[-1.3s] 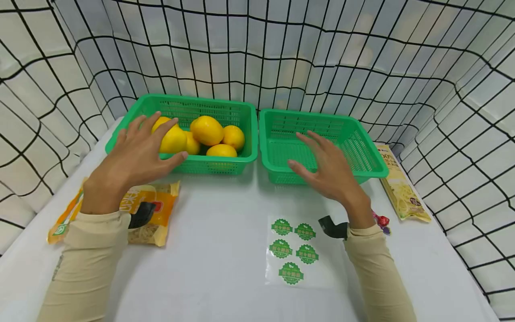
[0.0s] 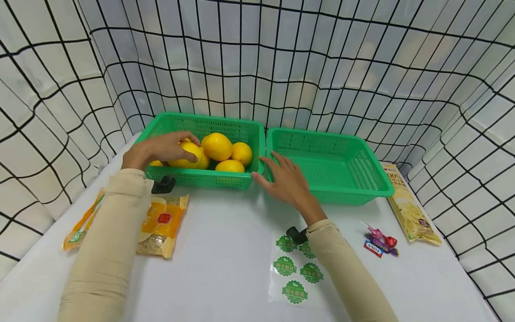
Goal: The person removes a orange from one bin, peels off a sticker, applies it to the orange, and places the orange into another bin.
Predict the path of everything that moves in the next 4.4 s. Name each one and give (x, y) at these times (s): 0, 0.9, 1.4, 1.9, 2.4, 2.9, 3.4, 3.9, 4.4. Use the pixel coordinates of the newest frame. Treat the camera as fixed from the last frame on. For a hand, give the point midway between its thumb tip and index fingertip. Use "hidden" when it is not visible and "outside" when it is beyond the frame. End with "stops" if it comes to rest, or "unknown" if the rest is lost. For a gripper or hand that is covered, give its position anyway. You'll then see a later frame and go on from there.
yellow orange: (187, 156) (248, 224) stops
round green sticker: (286, 243) (286, 243) (286, 243) (285, 241) (283, 227) (249, 223) (251, 224) (250, 220) (250, 217)
left hand: (190, 150) (245, 224) (246, 226) (245, 226) (242, 226) (240, 223) (239, 224) (238, 221) (234, 217)
right hand: (247, 163) (254, 166) (278, 225) (278, 242) (278, 224) (246, 219) (246, 223) (247, 223) (250, 221)

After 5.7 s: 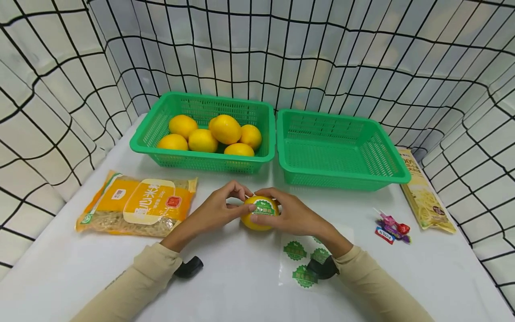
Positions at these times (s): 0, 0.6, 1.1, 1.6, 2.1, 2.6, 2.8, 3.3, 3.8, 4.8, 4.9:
yellow orange: (260, 213) (264, 214) (325, 167) (302, 141) (296, 140) stops
round green sticker: (264, 208) (266, 211) (334, 162) (302, 134) stops
left hand: (239, 203) (243, 197) (274, 171) (274, 173) (273, 171) (272, 172) (274, 179) (245, 153) (215, 108) (224, 115) (224, 113)
right hand: (244, 207) (253, 213) (312, 168) (289, 139) (285, 138) (288, 133) (295, 124) (289, 156) (261, 159) stops

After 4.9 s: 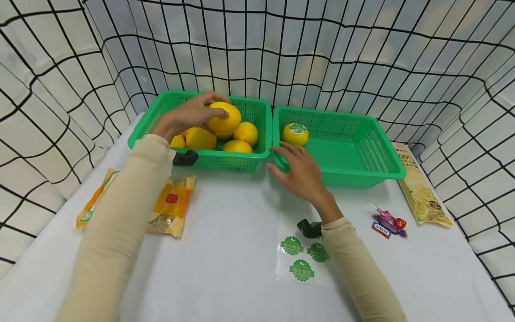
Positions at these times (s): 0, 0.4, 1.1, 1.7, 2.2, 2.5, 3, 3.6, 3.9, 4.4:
yellow orange: (223, 119) (245, 180) (256, 211) stops
round green sticker: (291, 245) (291, 245) (291, 245) (291, 241) (288, 218) (267, 210) (257, 207) stops
round green sticker: (302, 270) (302, 270) (302, 270) (302, 270) (294, 246) (301, 258) stops
clear sticker backing sheet: (315, 249) (315, 249) (315, 249) (315, 249) (309, 231) (314, 238) stops
left hand: (221, 111) (240, 172) (250, 206) (246, 208) (243, 205) (242, 205) (242, 204) (240, 207) (244, 205) (242, 203)
right hand: (260, 158) (261, 157) (280, 229) (282, 240) (278, 214) (260, 205) (250, 199) (255, 207) stops

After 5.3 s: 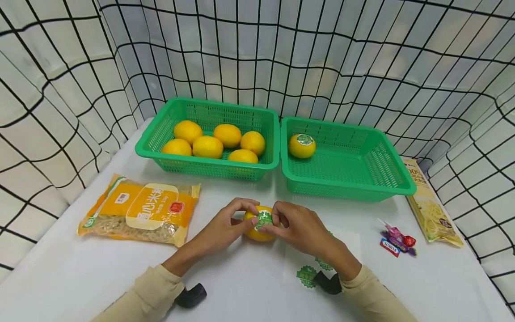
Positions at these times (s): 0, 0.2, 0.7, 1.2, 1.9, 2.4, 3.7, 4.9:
yellow orange: (261, 224) (263, 223) (285, 213) (336, 153) (330, 150) stops
yellow orange: (253, 143) (253, 143) (253, 143) (253, 143) (253, 143) (253, 143) (253, 143) (255, 128)
round green sticker: (263, 221) (265, 220) (291, 210) (340, 148) (332, 143) stops
left hand: (247, 215) (245, 213) (256, 197) (285, 181) (283, 185) (283, 185) (236, 127) (255, 126)
right hand: (260, 226) (256, 223) (273, 211) (325, 153) (316, 148) (315, 148) (268, 165) (264, 164)

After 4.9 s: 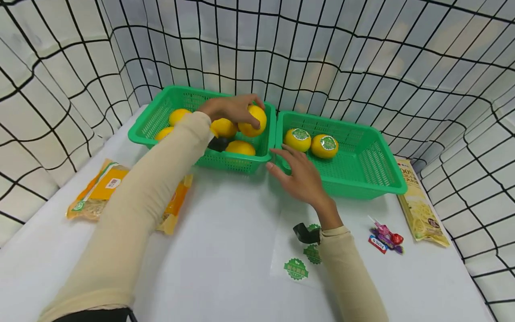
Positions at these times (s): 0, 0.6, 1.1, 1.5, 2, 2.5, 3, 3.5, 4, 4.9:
yellow orange: (252, 121) (255, 209) (257, 209) (257, 210) stops
round green sticker: (295, 268) (295, 268) (295, 268) (295, 268) (293, 265) (293, 269) (296, 251) (262, 215) (262, 212) (261, 207)
left hand: (252, 119) (252, 200) (243, 206) (248, 208) (246, 213) (250, 212) (248, 213) (247, 213) (246, 211) (247, 202)
right hand: (260, 157) (261, 159) (276, 169) (284, 261) (285, 265) (286, 264) (287, 242) (256, 205) (256, 210) (262, 211)

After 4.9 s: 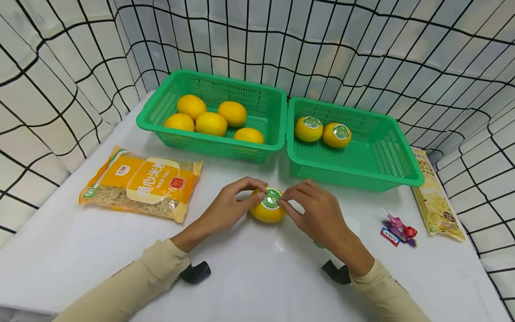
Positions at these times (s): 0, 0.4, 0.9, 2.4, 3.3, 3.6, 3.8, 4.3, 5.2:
yellow orange: (268, 206) (268, 206) (268, 207) (268, 208) (318, 138) (311, 149) (314, 152) (309, 149) (309, 150)
round green sticker: (271, 199) (271, 201) (271, 201) (273, 205) (323, 130) (311, 139) (317, 143) (310, 141) (314, 144)
left hand: (256, 193) (256, 194) (253, 195) (253, 197) (287, 166) (287, 167) (287, 168) (286, 167) (248, 147)
right hand: (271, 202) (265, 199) (272, 202) (257, 205) (308, 137) (297, 143) (299, 149) (293, 144) (298, 148)

